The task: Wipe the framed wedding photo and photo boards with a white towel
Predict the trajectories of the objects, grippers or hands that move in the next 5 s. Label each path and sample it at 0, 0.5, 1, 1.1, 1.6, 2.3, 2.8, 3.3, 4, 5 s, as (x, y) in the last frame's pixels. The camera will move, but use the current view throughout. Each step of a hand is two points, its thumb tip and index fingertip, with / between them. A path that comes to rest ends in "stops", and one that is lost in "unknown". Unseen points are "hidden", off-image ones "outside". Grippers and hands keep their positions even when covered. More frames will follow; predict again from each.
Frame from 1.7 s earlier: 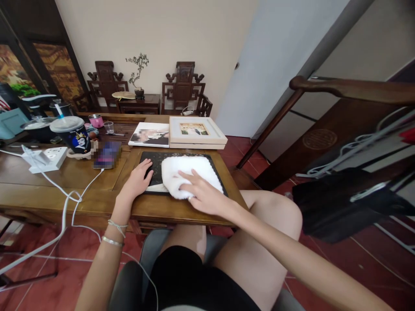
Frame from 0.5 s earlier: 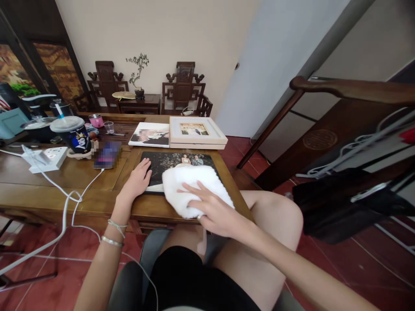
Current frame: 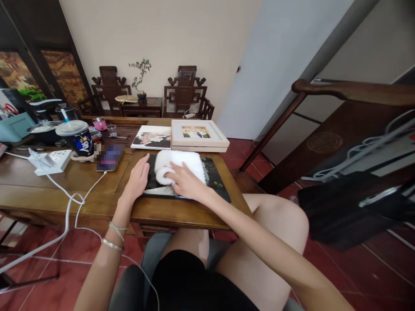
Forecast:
white towel: (180, 168) (194, 184) (162, 154) (167, 155) (214, 163) (206, 156) (213, 172) (211, 175) (215, 179) (202, 168)
left hand: (148, 164)/(152, 156) (154, 169)/(157, 165) (154, 173)/(157, 166) stops
right hand: (177, 183)/(164, 179) (204, 204)/(185, 205) (158, 159)/(148, 158) (164, 161)/(154, 159) (216, 178)/(204, 178) (208, 166)/(204, 168) (221, 190)/(210, 191) (220, 192)/(209, 194) (224, 201)/(211, 202) (203, 183)/(189, 181)

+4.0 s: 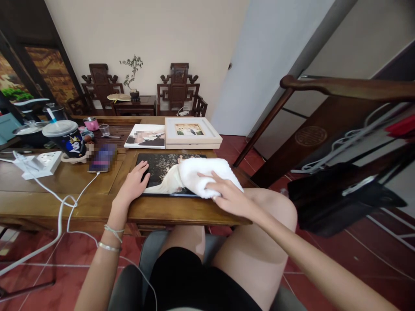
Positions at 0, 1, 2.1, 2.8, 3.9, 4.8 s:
white towel: (208, 176) (196, 165) (185, 172) (177, 152) (170, 167) (162, 153)
left hand: (149, 173)/(151, 165) (150, 174)/(150, 164) (150, 174)/(150, 165) (150, 174)/(150, 165) (144, 165)/(144, 152) (149, 172)/(152, 166)
right hand: (218, 197)/(205, 198) (197, 180)/(184, 179) (181, 189)/(169, 186) (166, 163)/(162, 162) (161, 180)/(153, 178) (151, 155)/(150, 154)

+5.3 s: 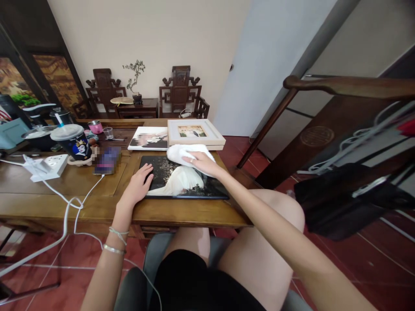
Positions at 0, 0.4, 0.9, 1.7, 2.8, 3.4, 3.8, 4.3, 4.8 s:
white towel: (189, 155) (207, 168) (202, 156) (210, 179) (219, 190) (201, 155) (206, 182) (193, 160) (194, 172)
right hand: (182, 157)/(178, 157) (200, 176)/(202, 183) (199, 159)/(199, 163) (212, 193)/(222, 200) (217, 205)/(221, 213) (192, 156)/(195, 164) (200, 199)/(208, 207) (184, 165)/(190, 172) (183, 181)/(186, 189)

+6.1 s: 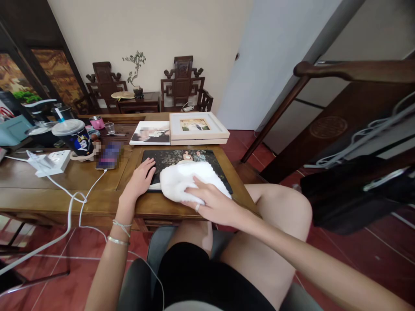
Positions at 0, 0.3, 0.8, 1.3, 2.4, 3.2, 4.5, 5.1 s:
white towel: (193, 181) (186, 156) (183, 161) (194, 170) (193, 162) (201, 149) (209, 155) (212, 168)
right hand: (183, 200)/(179, 203) (175, 164)/(173, 169) (170, 171)/(166, 172) (185, 182)/(183, 186) (184, 167)/(184, 173) (193, 147)/(193, 154) (202, 160)/(210, 169) (211, 177)/(223, 187)

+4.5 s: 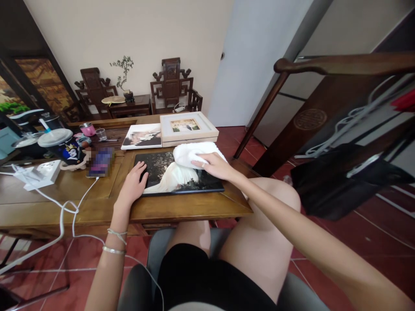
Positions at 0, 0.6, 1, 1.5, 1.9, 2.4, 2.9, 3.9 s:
white towel: (198, 155) (201, 169) (194, 148) (207, 184) (197, 158) (200, 161) (194, 165) (189, 172)
right hand: (192, 162)/(201, 169) (201, 178)/(213, 186) (188, 149)/(191, 155) (206, 201)/(219, 212) (194, 160)/(199, 167) (194, 169)/(204, 176) (191, 173)/(203, 179) (190, 190)/(180, 191)

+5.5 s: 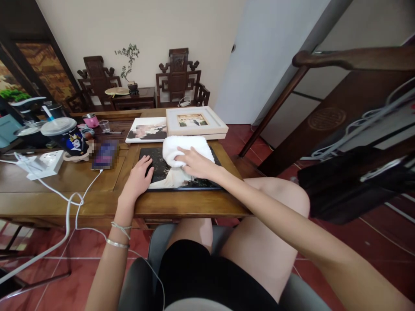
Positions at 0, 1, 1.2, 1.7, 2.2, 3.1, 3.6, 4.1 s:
white towel: (187, 150) (184, 159) (183, 161) (198, 166) (166, 175) (157, 146) (204, 147) (195, 170)
left hand: (153, 167)/(154, 160) (153, 167)/(154, 160) (153, 168)/(153, 160) (152, 168)/(154, 160) (136, 155)/(143, 147) (153, 168)/(156, 161) stops

